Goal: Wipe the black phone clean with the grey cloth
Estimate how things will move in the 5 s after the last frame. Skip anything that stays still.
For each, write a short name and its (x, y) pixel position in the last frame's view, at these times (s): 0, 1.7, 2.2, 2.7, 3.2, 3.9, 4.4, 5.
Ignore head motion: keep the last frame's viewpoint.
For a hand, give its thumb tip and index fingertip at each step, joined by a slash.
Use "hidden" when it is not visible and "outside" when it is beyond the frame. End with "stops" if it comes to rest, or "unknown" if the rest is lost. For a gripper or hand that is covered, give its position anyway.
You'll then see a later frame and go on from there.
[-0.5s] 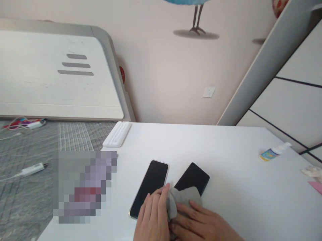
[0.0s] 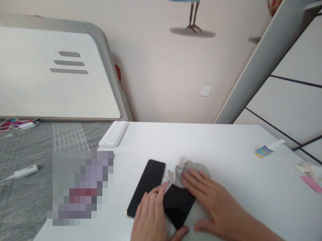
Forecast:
grey cloth: (187, 174) (194, 185) (188, 187) (177, 202) (183, 190) (179, 201) (189, 180) (187, 179)
left hand: (177, 220)/(164, 187) (178, 224)/(165, 186) (179, 223)/(165, 187) (184, 222)/(165, 187) (183, 224)/(166, 188) (184, 223)/(165, 188) (180, 224)/(165, 188) (179, 223)/(164, 185)
right hand: (188, 233)/(178, 189) (205, 175)/(207, 180) (201, 216)/(201, 204) (187, 234)/(175, 195) (186, 235)/(175, 188) (190, 235)/(177, 196) (186, 232)/(176, 187) (184, 232)/(174, 188)

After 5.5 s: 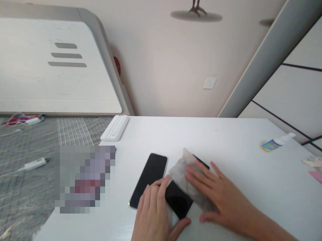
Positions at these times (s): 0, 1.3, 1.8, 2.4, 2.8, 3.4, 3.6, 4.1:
grey cloth: (188, 177) (193, 168) (195, 173) (185, 187) (193, 171) (201, 168) (189, 182) (177, 191)
right hand: (194, 226)/(184, 180) (189, 219)/(182, 177) (196, 220)/(188, 179) (191, 221)/(182, 183) (188, 218)/(179, 179) (201, 225)/(189, 179) (198, 223)/(185, 182) (194, 219)/(178, 190)

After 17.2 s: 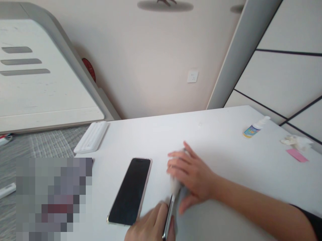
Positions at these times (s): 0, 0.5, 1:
grey cloth: (176, 181) (167, 204) (181, 162)
right hand: (174, 225)/(165, 178) (179, 236)/(162, 189) (177, 229)/(164, 179)

